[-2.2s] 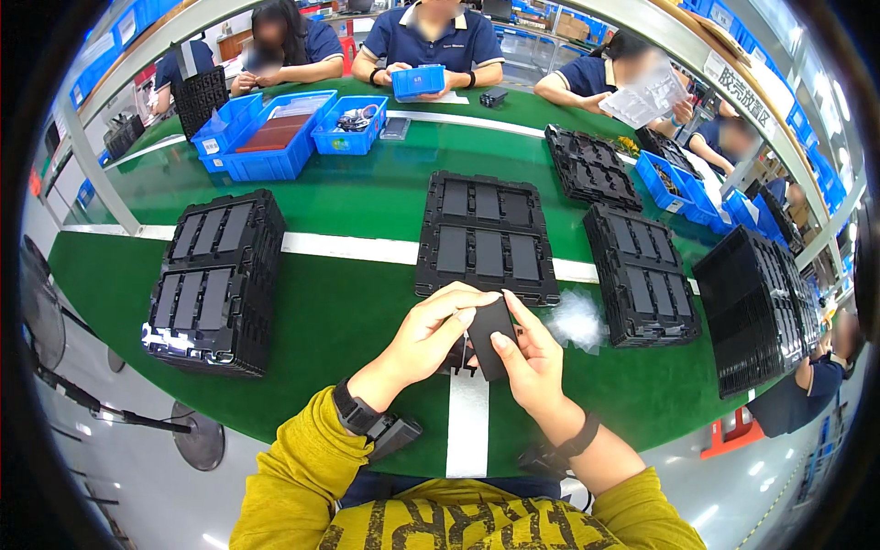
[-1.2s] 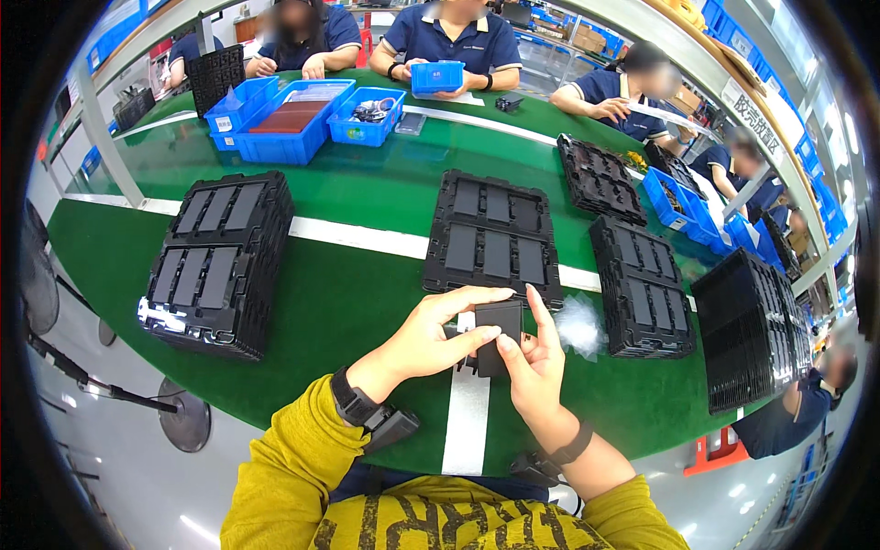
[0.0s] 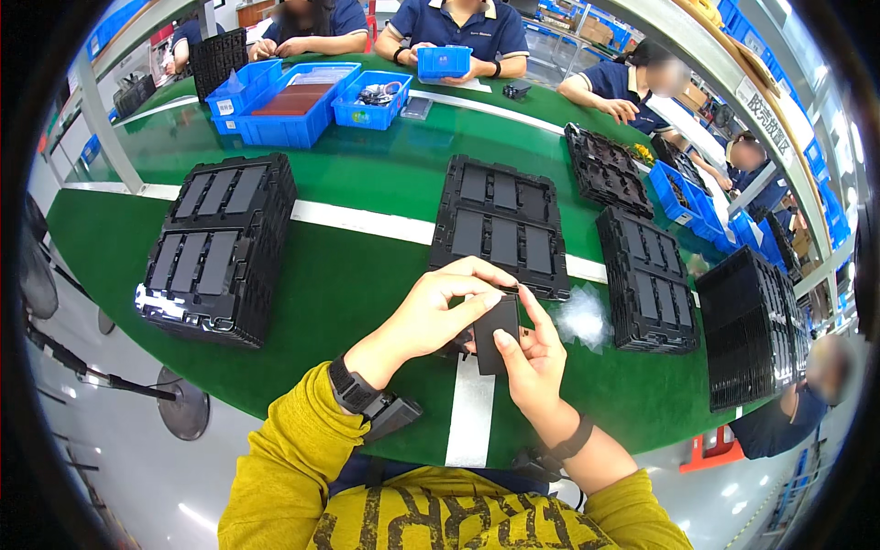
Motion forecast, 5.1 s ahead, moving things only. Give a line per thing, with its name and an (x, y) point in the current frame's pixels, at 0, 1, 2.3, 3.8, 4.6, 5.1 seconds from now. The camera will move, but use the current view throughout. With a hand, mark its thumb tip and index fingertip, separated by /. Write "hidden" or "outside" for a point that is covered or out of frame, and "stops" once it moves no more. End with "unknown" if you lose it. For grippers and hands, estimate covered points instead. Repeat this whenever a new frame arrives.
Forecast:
flat black phone battery: (496, 334) (513, 330) (519, 354) (513, 357) (511, 353) (503, 347)
left hand: (496, 300)/(508, 299) (504, 320)/(502, 315) (460, 366)/(475, 326) (455, 368)/(475, 327) (452, 363)/(472, 324) (462, 376)/(467, 335)
right hand: (499, 335)/(524, 283) (544, 336)/(492, 326) (527, 378)/(517, 354) (522, 377)/(510, 354) (523, 373)/(509, 351) (520, 368)/(506, 349)

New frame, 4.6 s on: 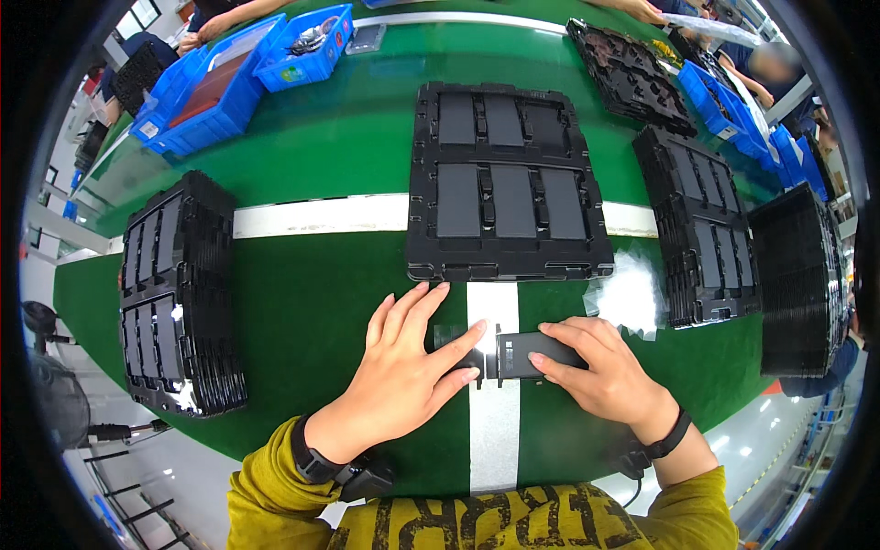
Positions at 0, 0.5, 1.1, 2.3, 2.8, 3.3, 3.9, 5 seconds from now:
flat black phone battery: (540, 355) (529, 349) (523, 341) (537, 335) (556, 359) (521, 369) (534, 360) (547, 367)
clear backing film with black tape: (462, 352) (466, 363) (458, 329) (478, 391) stops
left hand: (466, 379)/(484, 327) (480, 392)/(479, 345) (453, 317)/(449, 319) (519, 339)/(517, 319) (530, 388)/(422, 248) (528, 363)/(533, 306) (557, 380)/(584, 342) (536, 381)/(583, 325)
right hand: (557, 376)/(537, 357) (553, 369)/(533, 353) (545, 359)/(531, 341) (542, 369)/(523, 354) (590, 348)/(539, 344) (567, 368)/(543, 346) (561, 354)/(548, 342) (591, 357)/(599, 360)

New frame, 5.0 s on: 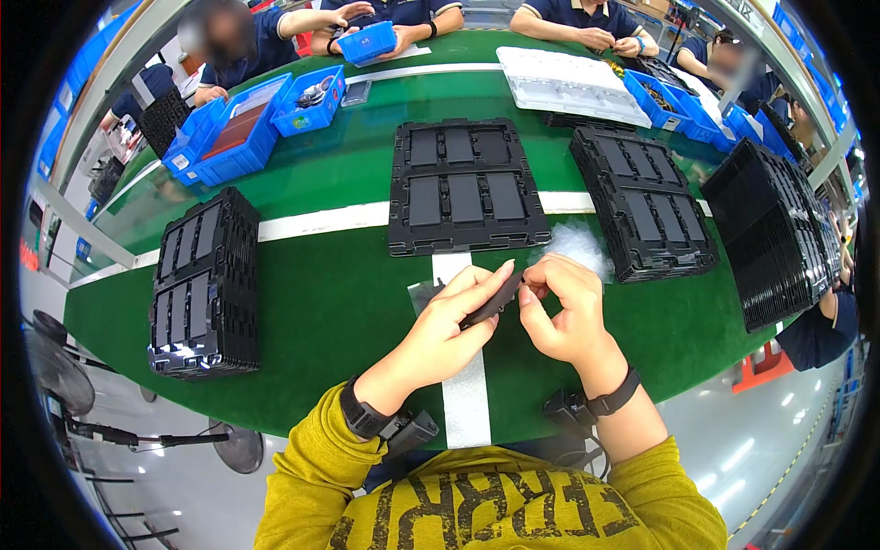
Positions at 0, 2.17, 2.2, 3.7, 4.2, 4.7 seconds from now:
flat black phone battery: (492, 302) (492, 307) (491, 307) (506, 323) (505, 313) (495, 311)
left hand: (489, 321)/(515, 266) (482, 303)/(479, 278) (482, 304)/(480, 279) (489, 336)/(486, 295) (488, 322)/(485, 280) (486, 297)/(497, 266)
right hand: (526, 289)/(532, 289) (505, 306)/(526, 316) (505, 308)/(526, 318) (519, 315)/(536, 318) (545, 274)/(538, 286) (505, 305)/(518, 305)

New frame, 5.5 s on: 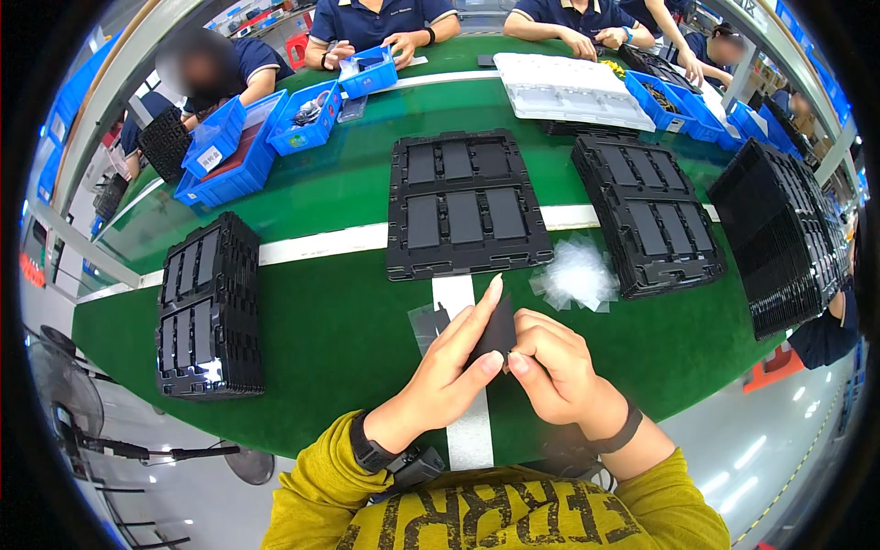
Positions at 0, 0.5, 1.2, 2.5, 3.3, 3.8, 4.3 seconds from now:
flat black phone battery: (495, 331) (483, 325) (487, 320) (493, 383) (493, 375) (498, 377) (496, 386)
left hand: (503, 358)/(494, 279) (498, 352)/(460, 265) (494, 340)/(465, 264) (479, 386)/(498, 305) (479, 360)/(504, 304) (484, 363)/(511, 309) (485, 373)/(512, 315)
right hand: (507, 357)/(521, 362) (522, 351)/(525, 348) (515, 339)/(523, 336) (521, 330)/(526, 330) (484, 415)/(504, 401) (485, 413)/(508, 403) (483, 424)/(507, 417)

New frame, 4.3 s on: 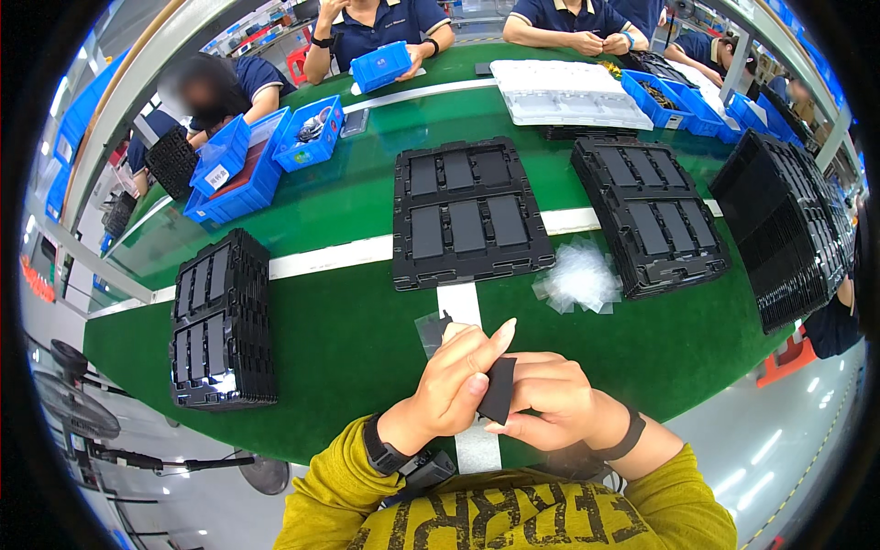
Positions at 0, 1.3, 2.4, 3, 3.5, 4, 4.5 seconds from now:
flat black phone battery: (498, 389) (493, 365) (497, 347) (496, 345) (491, 344) (489, 350) (479, 350)
left hand: (486, 377)/(511, 320) (475, 348)/(502, 304) (508, 373)/(492, 286) (508, 372)/(493, 291) (504, 371)/(485, 288) (509, 381)/(489, 291) (507, 388)/(469, 278)
right hand: (486, 426)/(509, 419) (508, 386)/(511, 391) (523, 366)/(530, 356) (519, 362)/(527, 356) (507, 365)/(517, 359) (504, 359)/(516, 353) (481, 366)/(489, 345)

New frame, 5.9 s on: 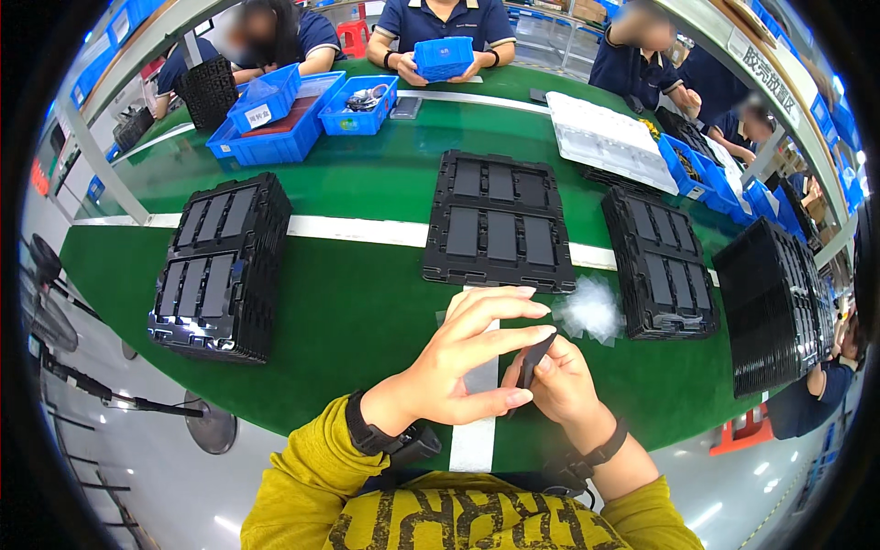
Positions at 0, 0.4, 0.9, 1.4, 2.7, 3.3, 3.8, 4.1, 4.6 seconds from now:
flat black phone battery: (532, 367) (534, 354) (499, 374) (509, 369) (513, 364) (518, 363) (527, 356) (529, 357) (529, 365)
left hand: (522, 400)/(543, 332) (413, 300)/(499, 295) (505, 343)/(528, 359) (517, 344)/(536, 347) (510, 325)/(535, 340) (511, 331)/(520, 315) (506, 332)/(509, 330) (505, 327)/(512, 343) (508, 346)/(510, 348)
right hand: (544, 358)/(515, 354) (540, 347)/(530, 349) (500, 378)/(505, 367) (509, 371)/(528, 372) (515, 361)/(513, 340) (520, 358)/(522, 355) (528, 346)/(525, 350) (534, 345)/(525, 350) (531, 353)/(526, 357)

